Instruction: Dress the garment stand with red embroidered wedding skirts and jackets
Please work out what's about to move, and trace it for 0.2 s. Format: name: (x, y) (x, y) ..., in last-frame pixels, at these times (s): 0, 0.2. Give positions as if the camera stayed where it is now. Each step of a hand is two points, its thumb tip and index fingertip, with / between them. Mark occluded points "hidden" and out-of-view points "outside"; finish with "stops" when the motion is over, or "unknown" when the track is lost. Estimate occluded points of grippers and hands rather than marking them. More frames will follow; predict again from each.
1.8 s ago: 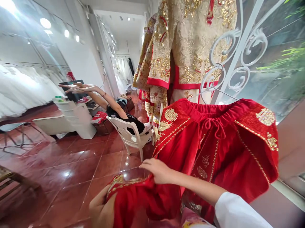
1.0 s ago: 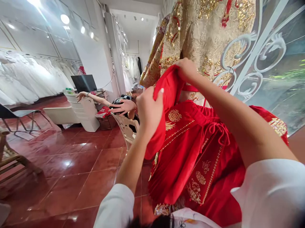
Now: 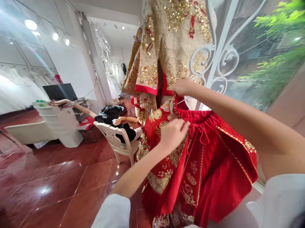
left hand: (187, 124)/(184, 124) (179, 105)/(171, 101)

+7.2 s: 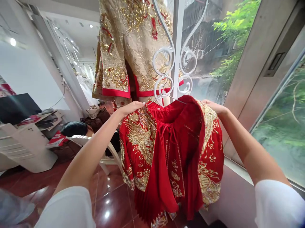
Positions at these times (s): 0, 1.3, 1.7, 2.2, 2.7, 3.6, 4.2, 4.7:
red jacket with gold embroidery: (169, 146) (169, 141) (167, 140) (168, 137) (168, 143) (169, 140) stops
left hand: (147, 105)/(147, 111) (145, 101)/(144, 108) (154, 120)/(144, 108) (146, 131)/(142, 146) (152, 107)/(150, 112) (152, 100)/(153, 99) (175, 157)/(177, 162) unknown
right hand: (196, 107)/(197, 112) (184, 96)/(180, 95) (174, 127)/(179, 110) (206, 120)/(201, 118) (192, 109)/(189, 108) (173, 99)/(172, 100) (196, 152)/(191, 153) (173, 159)/(170, 146)

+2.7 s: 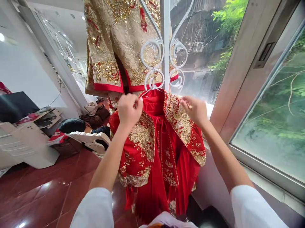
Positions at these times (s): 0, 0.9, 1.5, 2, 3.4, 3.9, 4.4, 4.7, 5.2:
red jacket with gold embroidery: (157, 136) (159, 133) (159, 132) (159, 133) (154, 136) (152, 137) (152, 136) (153, 141) (154, 137)
left hand: (140, 101)/(139, 107) (141, 94)/(143, 93) (165, 149)/(167, 154) unknown
right hand: (180, 102)/(179, 102) (163, 93)/(163, 94) (185, 144)/(181, 145) (164, 152)/(162, 139) (208, 105)/(199, 104) (200, 112)/(192, 113) (182, 99)/(186, 107) (180, 97)/(182, 105) (166, 135)/(175, 127)

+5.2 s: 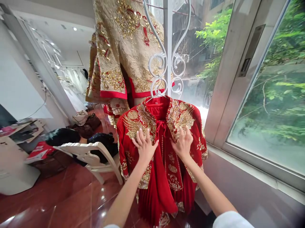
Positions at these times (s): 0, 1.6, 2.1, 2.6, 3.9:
red jacket with gold embroidery: (161, 139) (159, 133) (159, 128) (159, 126) (158, 126)
right hand: (172, 137)/(180, 129) (191, 177)/(190, 175) (178, 184)/(178, 182) (175, 185)/(177, 182) (173, 187)/(176, 184)

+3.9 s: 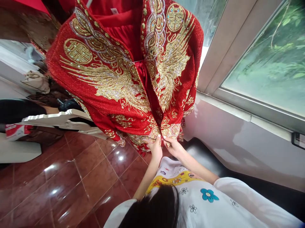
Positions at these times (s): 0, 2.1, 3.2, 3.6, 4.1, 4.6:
red jacket with gold embroidery: (136, 76) (139, 85) (143, 92) (144, 94) (141, 94) (139, 92)
left hand: (159, 134)/(154, 132) (160, 137)/(155, 134) (122, 120)/(125, 119) (55, 48)/(64, 53) (40, 40)/(55, 65) unknown
right hand: (163, 138)/(165, 136) (154, 129)/(156, 132) (180, 1)/outside (194, 13)/(185, 23) (199, 17)/(189, 27) (197, 30)/(194, 24)

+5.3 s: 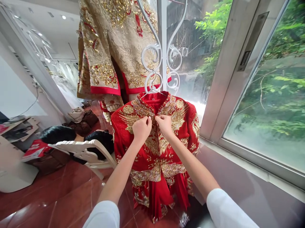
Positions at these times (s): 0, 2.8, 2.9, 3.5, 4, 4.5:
red jacket with gold embroidery: (156, 136) outside outside outside hidden hidden
red pleated drawstring skirt: (160, 198) (160, 156) (157, 151) (156, 148) (156, 152) (161, 151)
left hand: (149, 118)/(149, 124) (143, 137)/(141, 136) (153, 136)/(147, 135) (145, 141)/(145, 135) (151, 191)/(155, 196) (154, 135)/(157, 125)

